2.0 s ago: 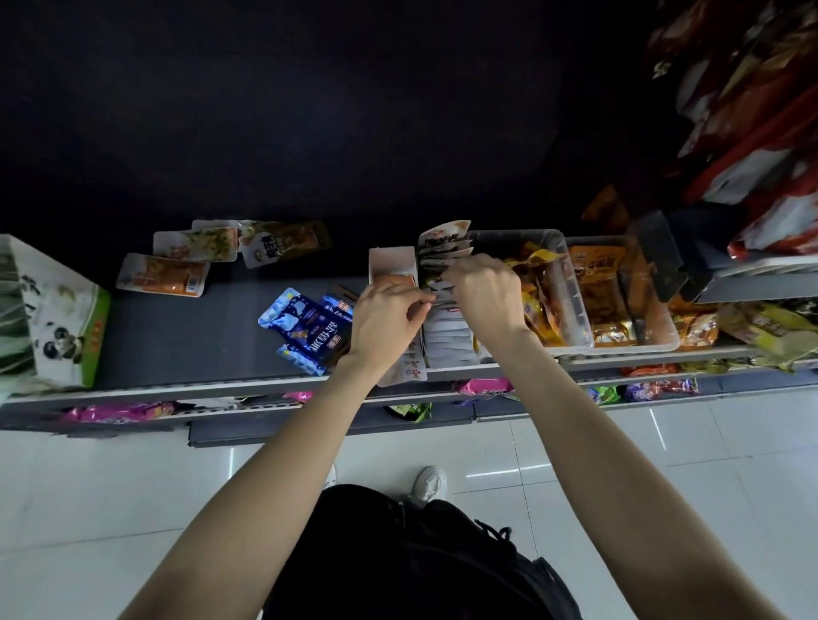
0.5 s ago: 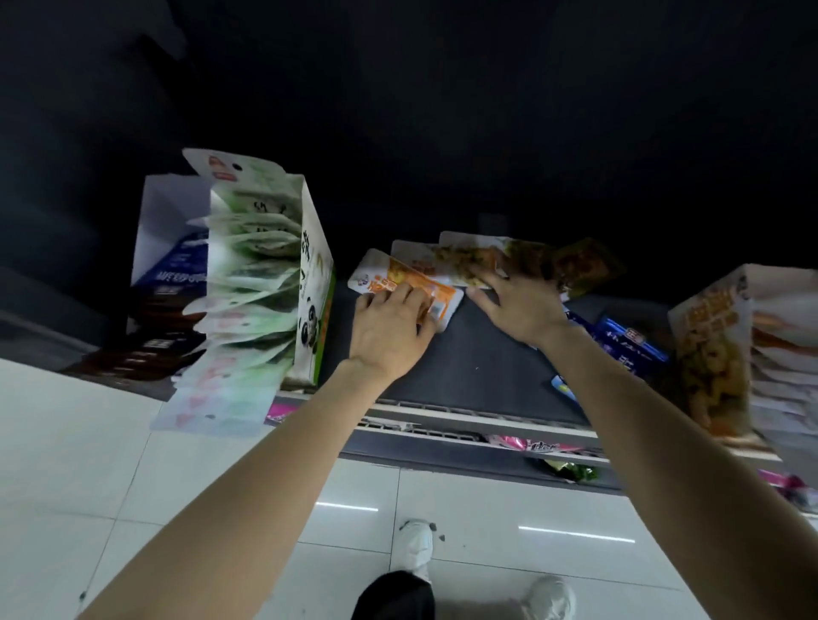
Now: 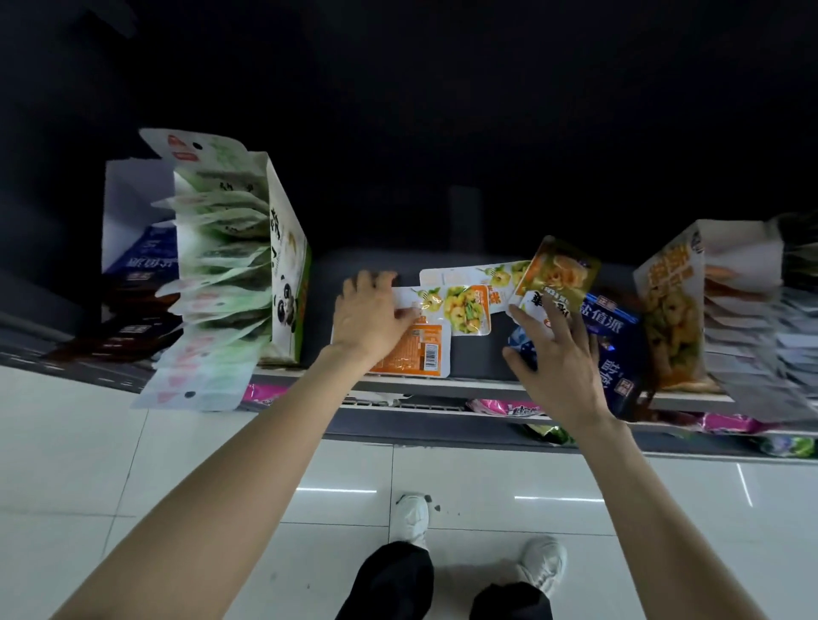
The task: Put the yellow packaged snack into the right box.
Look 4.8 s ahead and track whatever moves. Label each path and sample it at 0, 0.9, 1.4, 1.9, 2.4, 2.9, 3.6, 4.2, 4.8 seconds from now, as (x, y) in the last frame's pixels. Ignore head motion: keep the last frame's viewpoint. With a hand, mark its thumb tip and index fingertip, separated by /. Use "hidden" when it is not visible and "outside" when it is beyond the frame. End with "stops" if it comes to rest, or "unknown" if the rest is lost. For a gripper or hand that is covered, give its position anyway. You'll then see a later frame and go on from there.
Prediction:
white and yellow snack packet: (444, 309) (605, 386) outside (729, 263) hidden hidden hidden hidden hidden
white and yellow snack packet with orange back: (403, 350) (395, 346) (395, 346) (395, 346) (402, 344) (445, 329) outside (787, 240) (747, 242)
dark yellow snack packet with black lettering: (553, 280) (546, 269) (542, 262) stops
left hand: (418, 306)/(393, 272) (817, 349)/outside outside (753, 300)/(708, 244) (436, 350)/(408, 305) (446, 319)/(440, 303) (778, 251)/(769, 245) (794, 287)/(739, 253) (772, 302)/(734, 262)
right hand: (506, 347)/(513, 306) (713, 374)/(758, 261) outside outside (576, 360)/(559, 333) (580, 360)/(573, 326) outside outside outside/(808, 276)

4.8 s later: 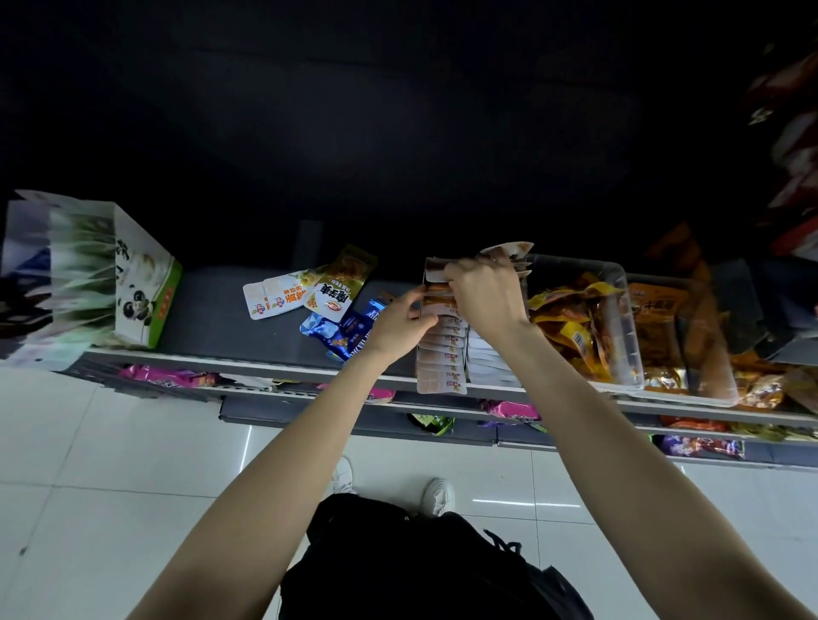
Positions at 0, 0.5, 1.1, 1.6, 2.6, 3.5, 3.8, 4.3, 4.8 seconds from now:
white and yellow snack packet: (259, 300) (259, 300) (262, 295) (223, 305) (485, 237) hidden hidden hidden hidden
white and yellow snack packet: (291, 290) (291, 290) (291, 290) (291, 290) (291, 290) (291, 290) (297, 305) (261, 276) (309, 323)
left hand: (435, 315)/(431, 287) (337, 309)/(344, 296) (265, 304)/(258, 304) (180, 299)/(181, 302) (432, 300)/(437, 288) (362, 290)/(365, 287) (291, 312)/(265, 292) (258, 283)/(245, 271) (308, 280)/(309, 269)
right hand: (470, 309)/(456, 299) (387, 302)/(382, 295) (336, 332)/(326, 305) (307, 318)/(303, 285) (528, 239)/(526, 220) (422, 268)/(411, 257) (340, 324)/(328, 297) (330, 329)/(330, 310) (316, 320)/(326, 289)

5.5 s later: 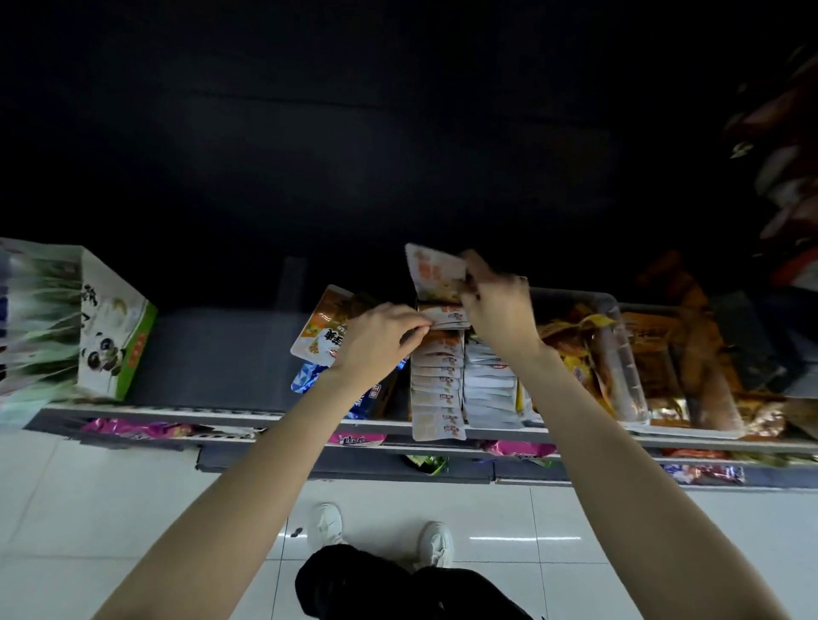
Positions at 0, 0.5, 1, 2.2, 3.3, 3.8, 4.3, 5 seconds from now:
white and yellow snack packet: (437, 275) (440, 296) (424, 286) (441, 281) stops
white and yellow snack packet with orange back: (320, 320) (320, 320) (320, 320) (246, 318) (470, 278) (450, 292) (432, 308) (439, 302)
dark yellow snack packet with black lettering: (343, 326) (343, 326) (343, 326) (343, 326) (343, 326) (343, 326) (343, 326) (319, 333)
left hand: (424, 326)/(429, 321) (419, 332)/(427, 324) (390, 323)/(394, 306) (236, 316)/(234, 308) (449, 281)/(441, 270) (434, 293)/(424, 283) (413, 311)/(410, 299) (321, 358)/(290, 324)
right hand: (464, 285)/(461, 261) (476, 308)/(468, 298) (437, 291)/(426, 280) (335, 375)/(335, 344) (501, 269)/(509, 237) (485, 300)/(471, 277) (464, 317)/(449, 308) (349, 399)/(338, 370)

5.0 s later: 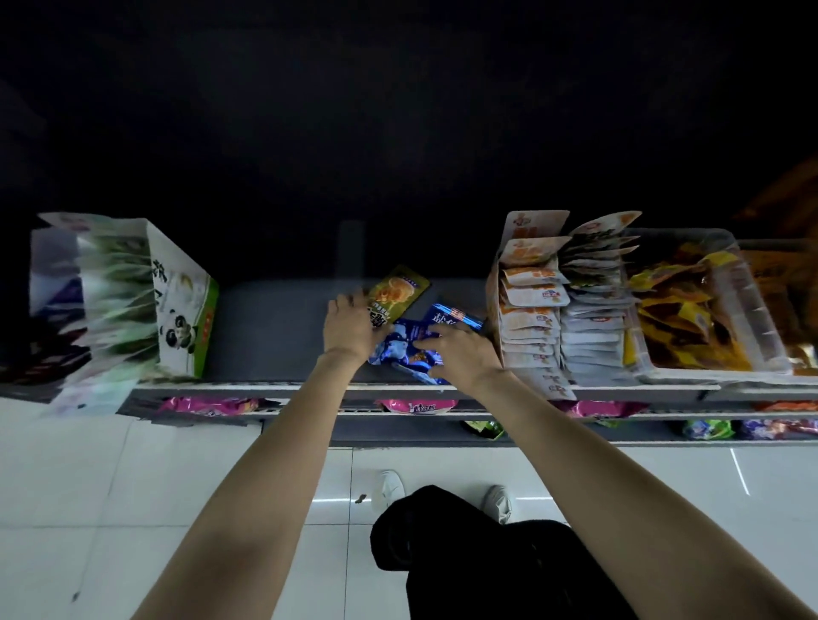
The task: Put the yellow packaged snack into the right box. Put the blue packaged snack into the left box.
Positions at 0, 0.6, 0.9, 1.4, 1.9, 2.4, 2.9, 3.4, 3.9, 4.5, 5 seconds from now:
dark yellow snack packet with black lettering: (390, 298) (414, 349) (553, 343) (704, 251) (608, 259) hidden hidden hidden hidden hidden hidden
blue snack packet: (405, 344) (405, 344) (405, 344) (405, 344) (405, 344) (405, 344) (417, 335) (380, 365) (119, 404) (8, 238) (24, 294)
left hand: (393, 324)/(356, 291) (391, 370)/(397, 321) (572, 337)/(562, 290) (576, 300)/(560, 270) (547, 298)/(548, 284) (468, 303)/(468, 286) (410, 349)/(376, 329) (363, 402)/(354, 384) (81, 449)/(74, 438) outside (2, 371)/(21, 370)
right hand: (429, 365)/(413, 335) (446, 359)/(438, 309) (560, 356)/(579, 293) (768, 247)/(761, 230) (638, 264)/(622, 258) (640, 287)/(618, 273) (438, 366)/(436, 347) (429, 374)/(445, 349) (138, 372)/(156, 365) (31, 240)/(34, 233) (6, 312)/(19, 317)

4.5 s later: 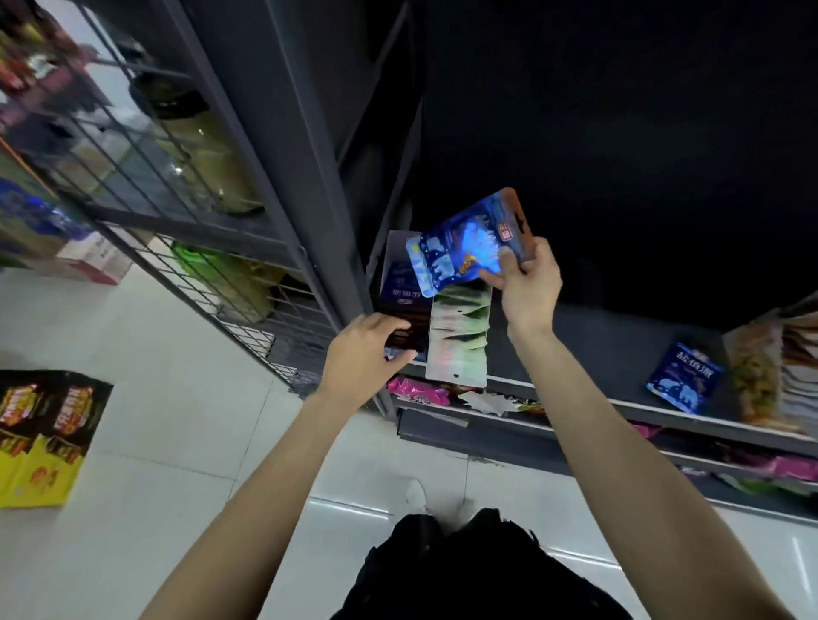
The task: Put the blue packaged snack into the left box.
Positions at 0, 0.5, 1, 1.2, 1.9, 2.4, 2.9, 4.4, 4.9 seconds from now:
blue snack packet: (469, 243) (405, 280) (407, 280) (409, 282) (409, 282) (409, 282) (409, 282) hidden hidden
blue snack packet: (685, 377) (685, 377) (685, 377) (685, 377) (668, 365) (650, 348) (506, 270) (439, 270) (427, 251)
left hand: (410, 348)/(405, 323) (401, 337)/(404, 338) (403, 348)/(406, 338) (437, 339)/(440, 330) (668, 379)/(648, 361) (639, 368)/(647, 354) (446, 321)/(444, 296) (418, 276)/(416, 271) (415, 323)/(401, 280)
right hand: (507, 250)/(510, 245) (418, 293)/(419, 299) (426, 297)/(420, 291) (525, 348)/(510, 335) (672, 389)/(676, 376) (689, 331)/(697, 329) (518, 264)/(519, 255) (484, 251)/(464, 238) (460, 225)/(456, 215)

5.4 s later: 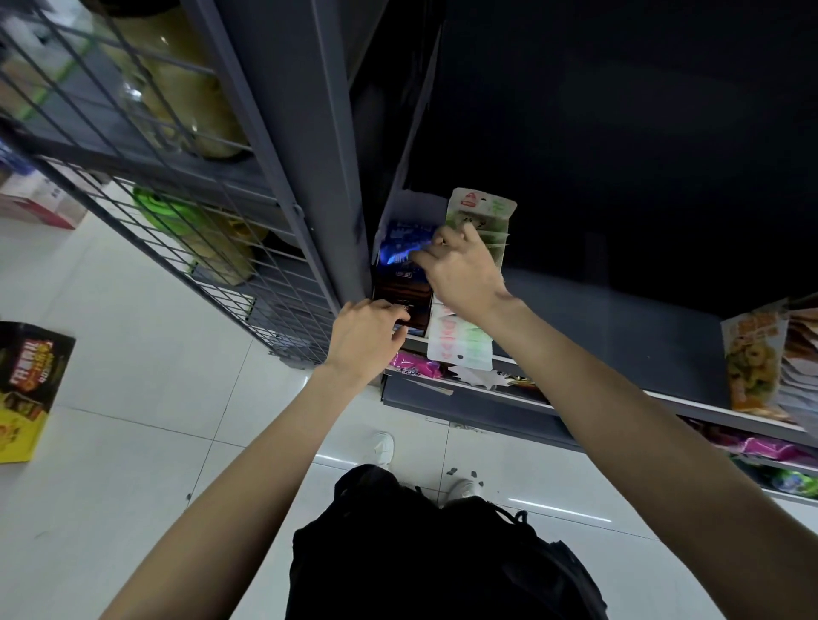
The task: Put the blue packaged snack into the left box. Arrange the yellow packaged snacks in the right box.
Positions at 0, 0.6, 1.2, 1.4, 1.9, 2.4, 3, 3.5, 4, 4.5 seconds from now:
left hand: (405, 320)/(406, 308) (409, 313)/(410, 296) (632, 376)/(628, 351) (766, 391)/(761, 370) outside outside outside outside outside outside
right hand: (438, 272)/(427, 268) (418, 275)/(424, 257) (655, 378)/(639, 369) outside outside outside outside outside outside outside

